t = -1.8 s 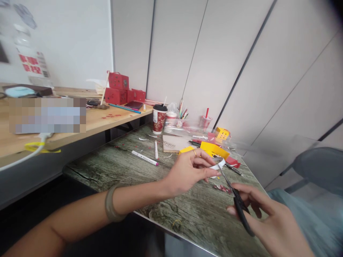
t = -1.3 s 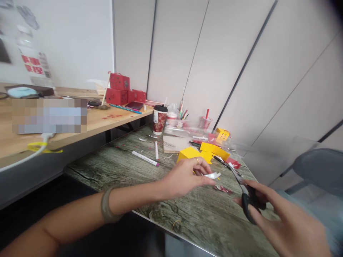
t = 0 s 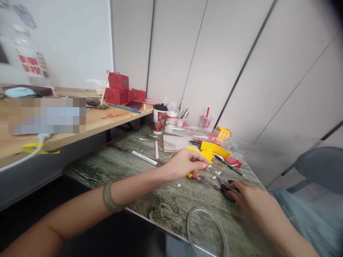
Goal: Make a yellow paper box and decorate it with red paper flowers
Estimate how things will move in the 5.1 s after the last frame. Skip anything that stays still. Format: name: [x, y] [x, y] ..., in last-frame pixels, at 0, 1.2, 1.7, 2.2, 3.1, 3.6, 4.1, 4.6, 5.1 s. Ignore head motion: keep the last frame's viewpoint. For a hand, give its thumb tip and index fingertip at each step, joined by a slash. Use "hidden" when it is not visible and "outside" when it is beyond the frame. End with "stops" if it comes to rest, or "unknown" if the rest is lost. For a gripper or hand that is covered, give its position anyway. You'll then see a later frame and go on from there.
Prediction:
black-handled scissors: [227, 188] [221, 185] [221, 185] [221, 185] [221, 185] [221, 185] [221, 185] [221, 185] [224, 185]
small red paper flower: hidden hidden hidden [169, 127] [208, 160] [209, 161] [209, 161] [208, 156] [205, 151]
small piece of white tape: [210, 166] [209, 164] [214, 161] [219, 158] [210, 159] [210, 160] [210, 161] [209, 155] [206, 151]
left hand: [208, 165]/[210, 167] [180, 145]/[182, 141] [140, 120]/[136, 114] [169, 128]/[168, 129] [207, 158]/[209, 161] [207, 159]/[209, 162] [208, 162]/[210, 161] [207, 157]/[208, 156] [205, 153]/[207, 151]
right hand: [230, 188]/[233, 194] [211, 168]/[214, 168] unknown

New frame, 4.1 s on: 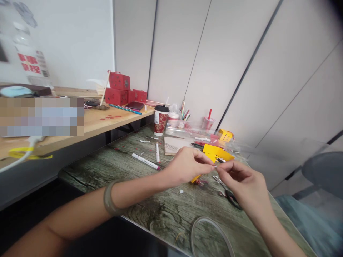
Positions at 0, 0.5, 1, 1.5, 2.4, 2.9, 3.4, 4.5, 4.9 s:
black-handled scissors: [229, 195] [229, 195] [229, 192] [239, 175] [222, 176] stops
small red paper flower: [215, 167] [214, 162] [211, 157] [206, 156] [203, 154] stops
small piece of white tape: [215, 167] [214, 161] [211, 157] [206, 156] [204, 153] stops
left hand: [213, 169]/[215, 167] [212, 163]/[213, 162] [211, 159]/[212, 156] [207, 156]/[208, 155] [205, 155]/[204, 154] [204, 154]/[204, 155] stops
right hand: [218, 169]/[217, 174] [231, 168]/[229, 165] [232, 198]/[231, 193] [239, 184]/[240, 171] [224, 185]/[224, 167] [224, 184]/[226, 166] [224, 183]/[226, 166] [225, 183]/[226, 167] [226, 181]/[227, 164]

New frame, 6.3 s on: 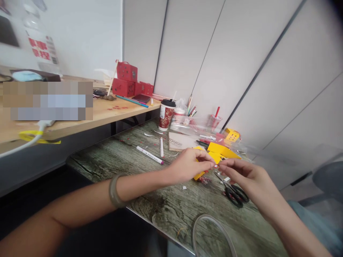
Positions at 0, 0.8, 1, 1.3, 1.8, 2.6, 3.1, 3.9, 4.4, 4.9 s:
yellow paper box: [199, 164] [199, 164] [199, 164] [199, 164] [199, 164] [199, 164] [199, 164] [199, 164] [199, 167] [204, 171]
left hand: [214, 165]/[216, 166] [216, 166]/[217, 164] [218, 171]/[220, 168] [218, 169]/[219, 166] [217, 167]/[218, 167] [214, 165]/[216, 167] [213, 164]/[216, 166] [184, 159]/[197, 140] [193, 172]/[202, 152] [199, 180]/[208, 151]

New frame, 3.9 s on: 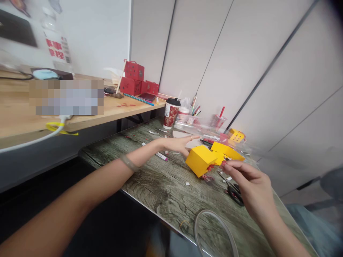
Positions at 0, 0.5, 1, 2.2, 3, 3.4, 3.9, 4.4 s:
yellow paper box: [200, 161] [203, 164] [207, 168] [213, 167] [214, 163] [217, 166] stops
left hand: [188, 156]/[201, 139] [196, 169]/[206, 150] [202, 177]/[211, 150] [219, 174]/[206, 157] [220, 172]/[209, 149] [222, 173]/[210, 154] [222, 175]/[212, 152] [223, 175]/[212, 150]
right hand: [224, 166]/[223, 165] [218, 167]/[217, 170] [221, 165]/[219, 169] [223, 167]/[225, 167] [226, 170]/[223, 163] [229, 168]/[226, 159] [229, 168]/[226, 164] [230, 168]/[229, 162]

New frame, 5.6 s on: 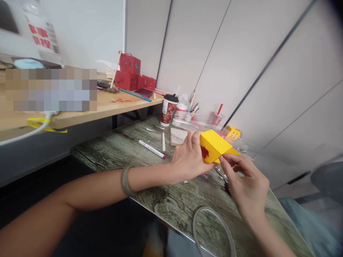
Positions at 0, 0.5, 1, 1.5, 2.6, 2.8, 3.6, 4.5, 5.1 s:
yellow paper box: [214, 146] [214, 149] [214, 149] [215, 150] [215, 151] [215, 151] [215, 151] [224, 164] [223, 166]
left hand: [216, 163]/[202, 133] [220, 166]/[203, 134] [221, 168]/[203, 134] [222, 169]/[204, 135] [222, 168]/[203, 136] [223, 167]/[203, 136] [222, 169]/[203, 137] [227, 168]/[212, 147] [228, 169]/[214, 152]
right hand: [221, 160]/[223, 158] [223, 161]/[223, 160] [225, 161]/[224, 160] [224, 160]/[223, 158] [225, 161]/[224, 160] [225, 161]/[224, 161] [224, 165]/[224, 159] [246, 164]/[240, 157] [239, 165]/[228, 155]

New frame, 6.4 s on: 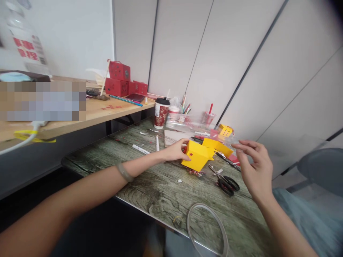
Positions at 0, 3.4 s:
roll of white double-sided tape: [207, 231] [214, 157]
left hand: [191, 162]/[194, 143] [212, 148]/[214, 147]

